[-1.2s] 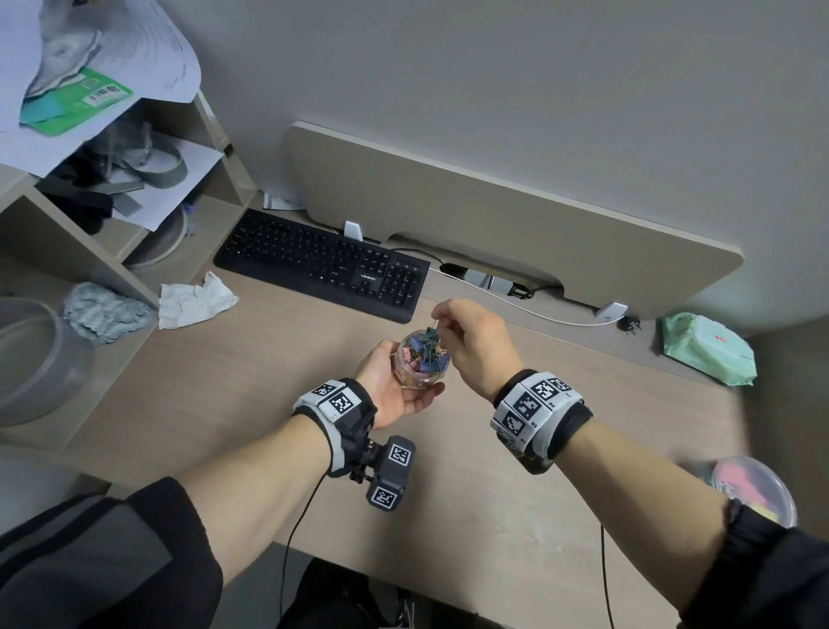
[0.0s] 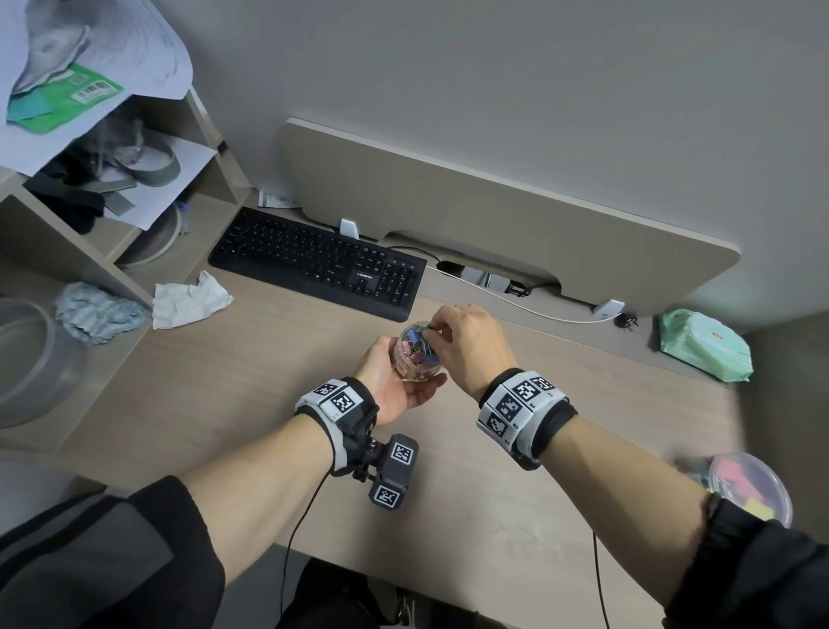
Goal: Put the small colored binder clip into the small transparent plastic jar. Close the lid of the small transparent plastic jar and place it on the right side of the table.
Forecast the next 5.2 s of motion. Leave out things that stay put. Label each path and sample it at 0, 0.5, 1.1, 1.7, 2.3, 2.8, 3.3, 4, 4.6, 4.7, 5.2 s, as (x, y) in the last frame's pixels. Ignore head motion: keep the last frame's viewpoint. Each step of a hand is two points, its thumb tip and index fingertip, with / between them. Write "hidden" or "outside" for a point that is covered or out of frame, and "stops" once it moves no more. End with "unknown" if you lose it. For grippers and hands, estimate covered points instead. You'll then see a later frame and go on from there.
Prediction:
small transparent plastic jar: (416, 355) (423, 355) (449, 362) (520, 423) (527, 415) (477, 365) (430, 355) (458, 346) (486, 355) stops
small clear round lid: hidden hidden hidden (604, 482) (600, 418) (495, 355) (446, 348) (479, 340) (506, 351) (501, 350) (498, 347)
left hand: (398, 343)/(436, 353) (406, 344)/(442, 355) (428, 350)/(462, 365) (508, 408)/(532, 427) (515, 401)/(536, 419) (457, 351)/(491, 362) (421, 333)/(451, 358) (454, 323)/(471, 341) (480, 336)/(494, 352) (475, 335)/(493, 352) (473, 326)/(490, 361)
right hand: (429, 329)/(438, 329) (432, 331)/(449, 325) (496, 319)/(496, 339) (598, 482)/(616, 472) (583, 424)/(599, 402) (484, 380)/(507, 371) (451, 368)/(436, 318) (468, 337)/(488, 333) (514, 309)/(510, 369) (509, 315)/(511, 332) (504, 375)/(501, 331)

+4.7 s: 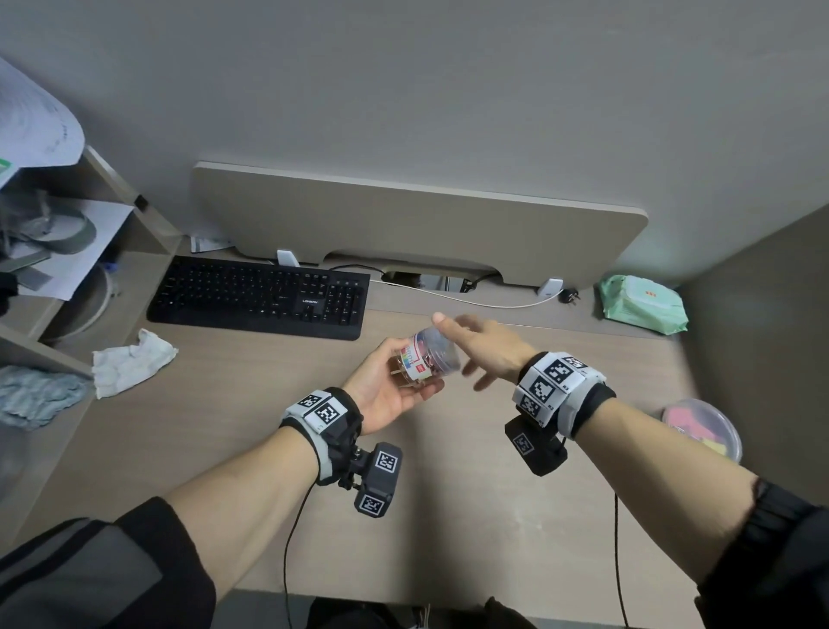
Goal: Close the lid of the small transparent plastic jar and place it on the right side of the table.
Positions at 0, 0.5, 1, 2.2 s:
small transparent plastic jar: (425, 358) (422, 357) (434, 347) (663, 513)
small clear round lid: (440, 350) (435, 348) (448, 342) (667, 511)
left hand: (412, 341)/(434, 353) (409, 333)/(434, 363) (421, 339)/(434, 339) (581, 456)/(570, 450)
right hand: (435, 317)/(448, 331) (442, 375)/(433, 333) (435, 333)/(452, 328) (659, 510)/(675, 502)

